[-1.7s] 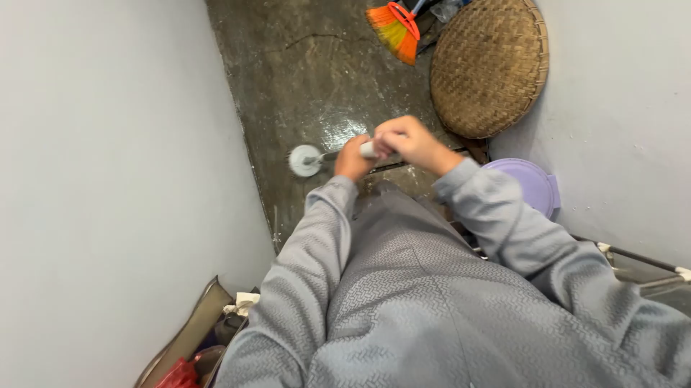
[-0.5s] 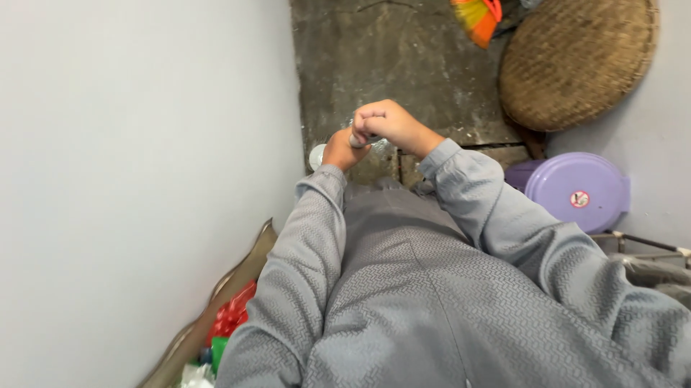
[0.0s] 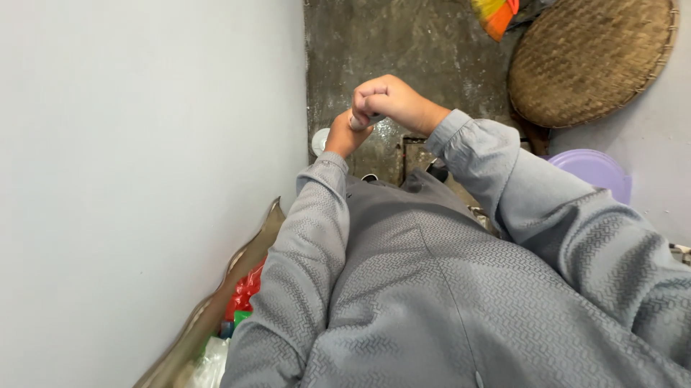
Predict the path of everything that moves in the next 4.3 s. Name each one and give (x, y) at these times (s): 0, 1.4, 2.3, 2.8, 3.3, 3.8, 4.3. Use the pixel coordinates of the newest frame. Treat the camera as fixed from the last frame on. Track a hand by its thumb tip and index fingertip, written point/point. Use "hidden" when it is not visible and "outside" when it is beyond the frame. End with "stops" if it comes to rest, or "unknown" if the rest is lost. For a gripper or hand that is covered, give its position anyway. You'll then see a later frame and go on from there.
spin mop with round white head: (322, 141) (334, 150) (480, 98) (539, 91) (384, 132) (323, 165) (343, 182)
left hand: (374, 125)/(368, 115) (399, 141)/(396, 133) (524, 135)/(522, 117) (571, 121)/(568, 110) (438, 119)/(433, 109) (374, 137)/(368, 128) (400, 165)/(394, 154)
right hand: (363, 106)/(369, 117) (420, 119)/(418, 135) (571, 110)/(567, 126) (617, 100)/(611, 114) (462, 88)/(463, 105) (370, 119)/(376, 131) (414, 158)/(418, 174)

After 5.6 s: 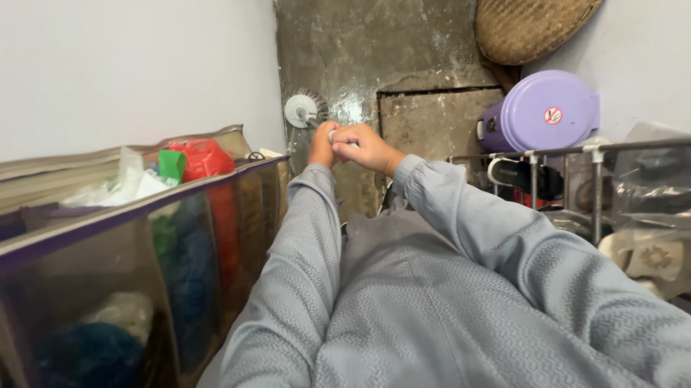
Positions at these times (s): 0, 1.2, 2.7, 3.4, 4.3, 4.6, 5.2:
spin mop with round white head: (303, 112) (329, 175) (347, 247) (356, 273) (331, 377) (324, 386) outside
left hand: (341, 136)/(339, 130) (376, 152)/(371, 145) (376, 209)/(370, 204) (400, 254)/(397, 247) (374, 338)/(372, 325) (367, 346)/(366, 335) outside/(405, 386)
right hand: (336, 148)/(346, 156) (353, 137)/(366, 157) (352, 221)/(359, 239) (402, 306)/(404, 319) (387, 384)/outside outside outside

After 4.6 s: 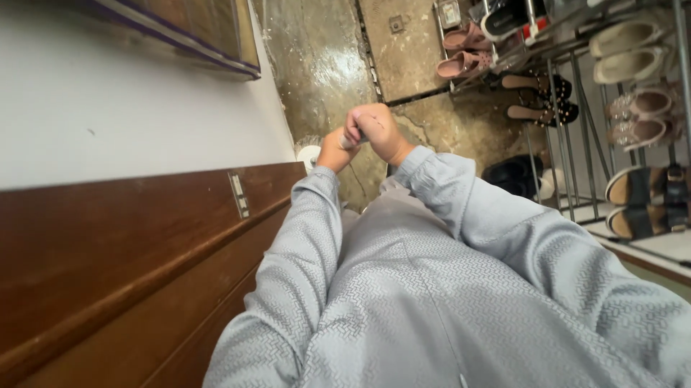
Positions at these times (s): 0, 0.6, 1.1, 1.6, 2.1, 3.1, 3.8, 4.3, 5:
spin mop with round white head: (310, 156) (343, 165) (435, 162) (353, 210) (490, 257) (425, 305) (543, 353) (420, 295) (641, 371)
left hand: (359, 145)/(357, 134) (405, 178)/(403, 165) (475, 205)/(480, 188) (411, 206)/(406, 199) (498, 274)/(507, 266) (466, 321)/(464, 305) (536, 384)/(543, 374) (462, 309)/(462, 295) (600, 374)/(608, 366)
right hand: (354, 113)/(358, 137) (412, 169)/(410, 193) (491, 200)/(484, 216) (427, 200)/(424, 221) (538, 311)/(527, 323) (517, 363)/(509, 374) outside (535, 351)/(519, 363) outside

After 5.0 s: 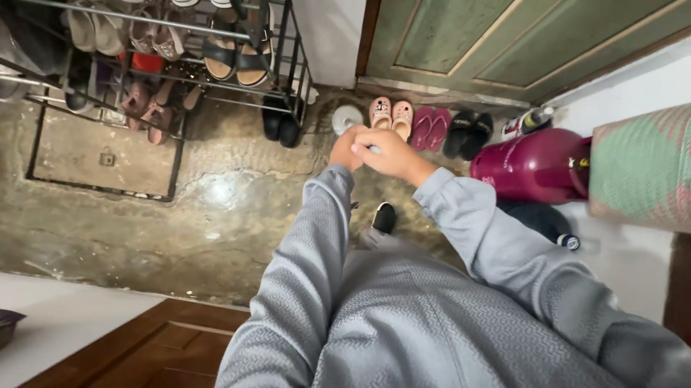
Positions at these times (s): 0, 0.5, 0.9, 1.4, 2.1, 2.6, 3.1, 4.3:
spin mop with round white head: (347, 120) (363, 114) (368, 116) (376, 116) (375, 110) (366, 103) (357, 104) (223, 285)
left hand: (372, 145)/(371, 134) (397, 129)/(390, 106) (393, 123)/(390, 112) (412, 127)/(406, 108) (417, 121)/(413, 96) (406, 114)/(401, 90) (396, 124)/(393, 106) (280, 257)/(275, 252)
right hand: (356, 149)/(364, 154) (383, 119)/(384, 126) (388, 123)/(391, 131) (403, 117)/(404, 126) (409, 100)/(410, 111) (394, 95)/(396, 105) (392, 113)/(394, 123) (237, 273)/(255, 283)

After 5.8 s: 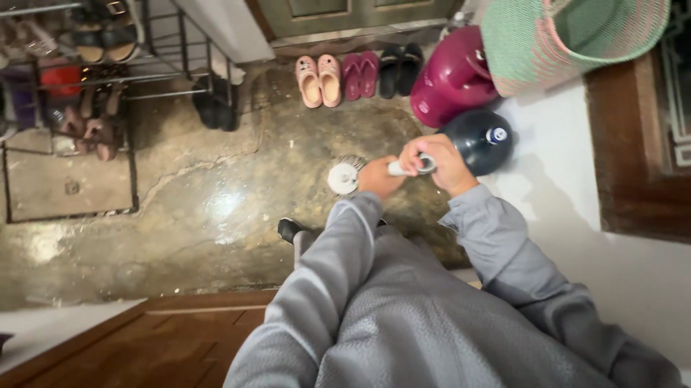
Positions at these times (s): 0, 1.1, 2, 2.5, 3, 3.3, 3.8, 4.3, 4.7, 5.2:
spin mop with round white head: (344, 178) (404, 122) (275, 215) (316, 209) (495, 217) (493, 210) (327, 217) (223, 275) (290, 201) (243, 207)
left hand: (410, 175)/(402, 166) (463, 162)/(462, 158) (339, 201)/(338, 189) (382, 213)/(379, 203) (522, 242)/(525, 238) (518, 233)/(520, 224) (389, 207)/(381, 195) (291, 242)/(284, 236) (367, 187)/(363, 181) (321, 184)/(318, 175)
right hand: (423, 144)/(424, 166) (489, 163)/(486, 179) (332, 180)/(338, 196) (384, 205)/(389, 217) (546, 234)/(547, 244) (534, 225)/(537, 233) (380, 206)/(391, 214) (267, 254)/(280, 258) (345, 198)/(351, 205) (298, 181)/(304, 191)

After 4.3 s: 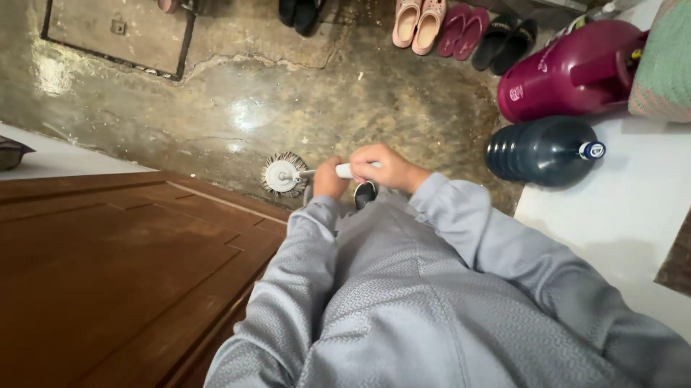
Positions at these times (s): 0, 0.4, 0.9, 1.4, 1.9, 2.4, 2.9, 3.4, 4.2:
spin mop with round white head: (285, 175) (385, 128) (336, 114) (238, 165) (352, 152) (407, 153) (290, 155) (443, 74) (573, 132)
left hand: (351, 172)/(345, 164) (461, 148)/(459, 140) (415, 125)/(415, 115) (323, 180)/(309, 171) (429, 164)/(413, 150) (478, 169)/(471, 157) (356, 162)/(353, 153) (466, 144)/(471, 129) outside
right hand: (354, 171)/(363, 180) (473, 145)/(474, 156) (440, 105)/(436, 119) (320, 181)/(322, 188) (419, 162)/(421, 173) (504, 173)/(508, 182) (375, 157)/(376, 169) (496, 151)/(489, 159) (664, 124)/(659, 118)

